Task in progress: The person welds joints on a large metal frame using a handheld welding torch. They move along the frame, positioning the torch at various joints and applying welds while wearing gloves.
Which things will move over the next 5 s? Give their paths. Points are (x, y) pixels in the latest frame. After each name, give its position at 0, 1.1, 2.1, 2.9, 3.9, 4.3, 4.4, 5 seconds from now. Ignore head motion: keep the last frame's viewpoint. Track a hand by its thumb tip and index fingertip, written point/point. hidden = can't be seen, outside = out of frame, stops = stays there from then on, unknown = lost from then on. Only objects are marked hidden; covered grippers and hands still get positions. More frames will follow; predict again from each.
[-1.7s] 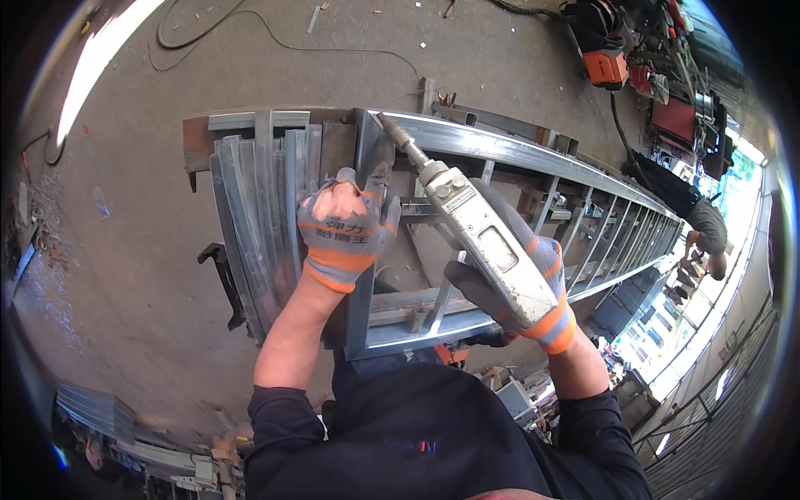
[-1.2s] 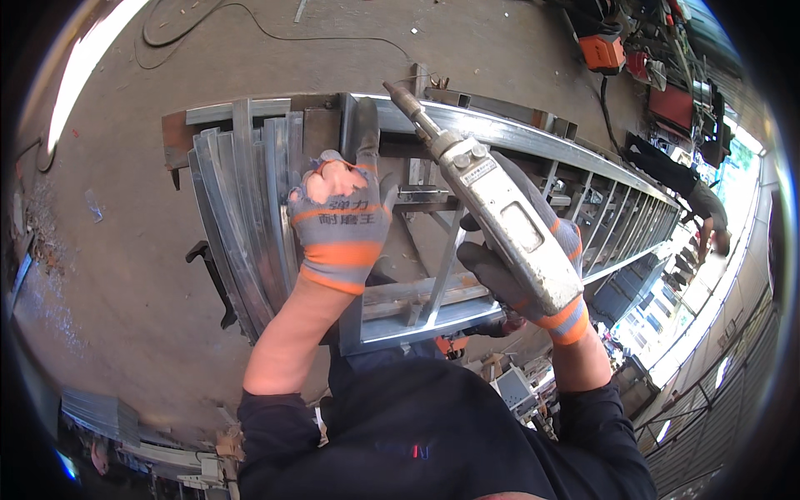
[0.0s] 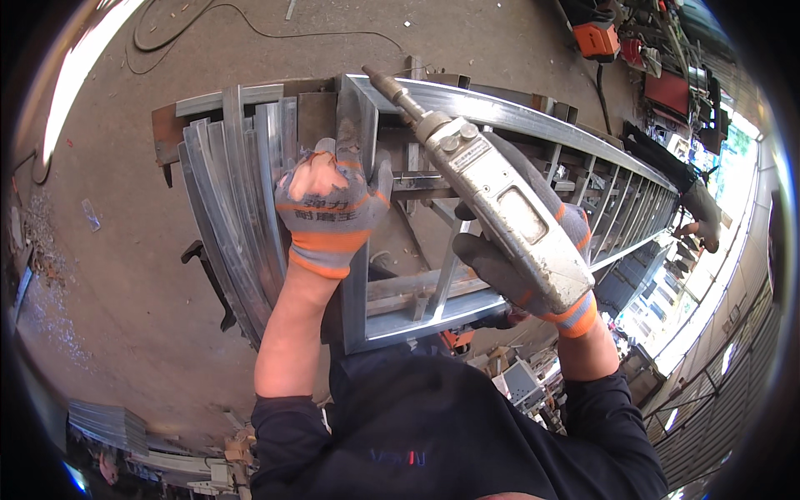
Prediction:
silver handheld welding torch: (502, 203) (492, 203) (501, 207) (505, 218) (507, 231) (507, 237) (503, 237) (504, 347)
left hand: (378, 167)/(354, 161) (378, 168)/(353, 143) (379, 170)/(352, 151) (378, 169)/(347, 144) (376, 170)/(344, 142) (379, 165)/(347, 152) (382, 165)/(348, 155) (383, 163)/(339, 119)
right hand: (471, 245)/(473, 157) (463, 250)/(460, 167) (475, 267)/(473, 193) (479, 266)/(479, 203) (483, 271)/(490, 214) (481, 274)/(490, 204) (481, 277)/(491, 206) (472, 371)/(497, 339)

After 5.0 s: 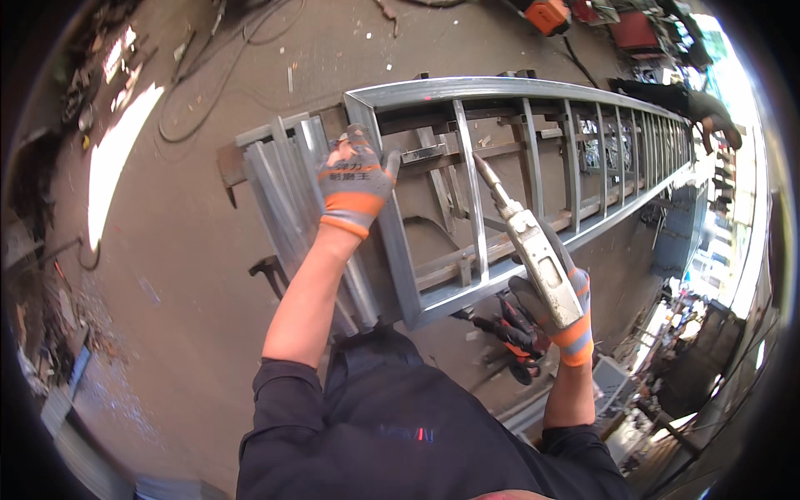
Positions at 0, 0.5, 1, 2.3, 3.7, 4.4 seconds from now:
silver handheld welding torch: (535, 254) (363, 438) (84, 258) hidden (451, 176) (444, 176)
left hand: (394, 154)/(353, 133) (347, 238)/(336, 201) (123, 219)/(128, 197) (201, 55)/(205, 66) unknown
right hand: (518, 291)/(524, 246) (340, 449)/(364, 424) (84, 287)/(86, 241) unknown

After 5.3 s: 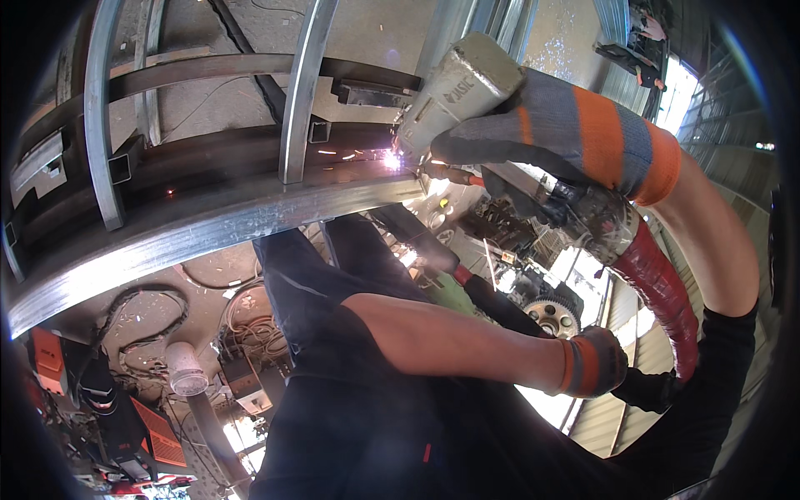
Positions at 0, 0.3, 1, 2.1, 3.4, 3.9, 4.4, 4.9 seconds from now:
silver handheld welding torch: (462, 95) (468, 97) (481, 99) (491, 105) (546, 162) (582, 238) (403, 237) (369, 199)
left hand: (596, 371)/(596, 368) (598, 370)/(596, 366) (596, 364)/(596, 357) (596, 362)/(596, 358) (581, 354)/(581, 349) (440, 269)/(442, 265) (335, 157)/(341, 147) (356, 186)/(366, 141)
right hand: (460, 158)/(437, 139) (456, 155)/(438, 153) (489, 175)/(449, 158) (504, 188)/(458, 165) (541, 224)/(501, 203) (555, 284)/(562, 262) (390, 236)/(397, 217) (352, 207)/(388, 194)

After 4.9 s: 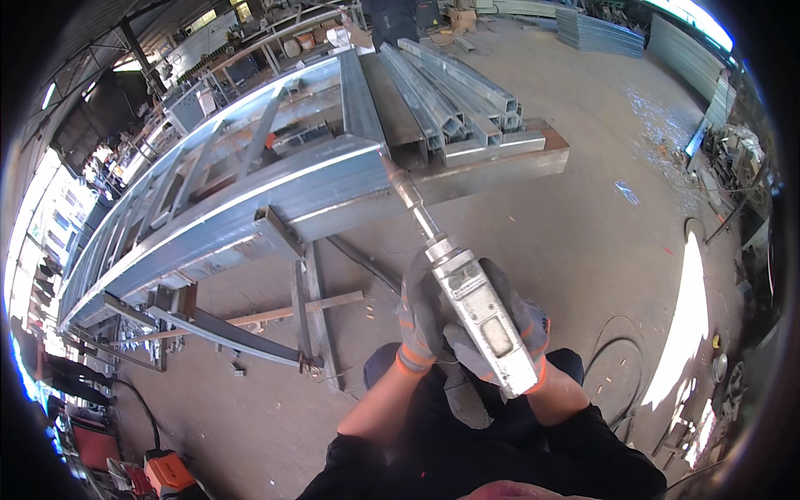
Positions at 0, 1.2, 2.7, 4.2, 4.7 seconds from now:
left hand: (432, 291)/(437, 249) (440, 314)/(447, 274) (453, 326)/(451, 284) (458, 335)/(450, 294) (442, 327)/(453, 292)
right hand: (455, 334)/(474, 275) (439, 325)/(459, 275) (428, 331)/(457, 289) (446, 325)/(453, 285) (444, 326)/(440, 289)

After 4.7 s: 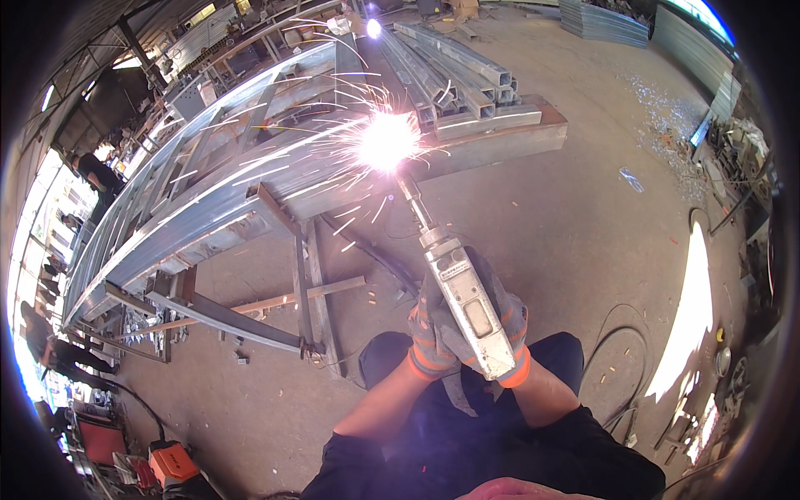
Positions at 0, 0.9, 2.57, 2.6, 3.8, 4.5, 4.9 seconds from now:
silver handheld welding torch: (468, 301) (469, 305) (594, 277) (610, 273) outside outside outside
left hand: (441, 307)/(453, 271) (465, 321)/(445, 272) (478, 312)/(473, 274) (479, 309)/(477, 274) (566, 203)/(558, 201) outside outside
right hand: (444, 306)/(438, 267) (448, 320)/(454, 268) (531, 294)/(531, 257) (545, 283)/(543, 247) outside outside outside

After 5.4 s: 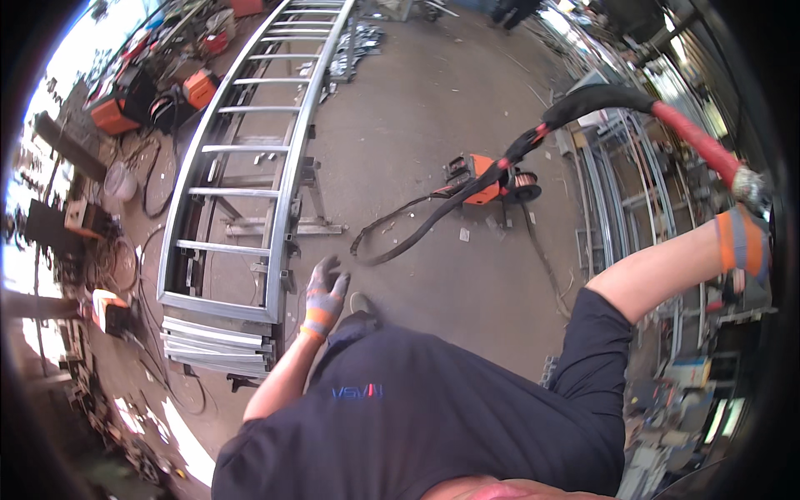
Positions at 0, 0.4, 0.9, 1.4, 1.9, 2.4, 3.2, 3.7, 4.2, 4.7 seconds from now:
silver handheld welding torch: (758, 190) (629, 90) (228, 89) (138, 140) (199, 199) stops
left hand: (343, 276)/(331, 257) (304, 213)/(287, 204) (250, 234)/(235, 253) (223, 247)/(223, 261) (242, 244)/(232, 261) (233, 246)/(225, 261) (234, 244)/(223, 259) (240, 248)/(225, 259) (228, 244)/(225, 260) (231, 245)/(224, 260)
right hand: (728, 152)/(738, 151) outside outside (156, 117)/(131, 138) (203, 180)/(181, 209) (207, 186)/(180, 211) (206, 189)/(179, 214) (206, 187)/(178, 214) (206, 183)/(183, 207) (206, 182)/(181, 208)

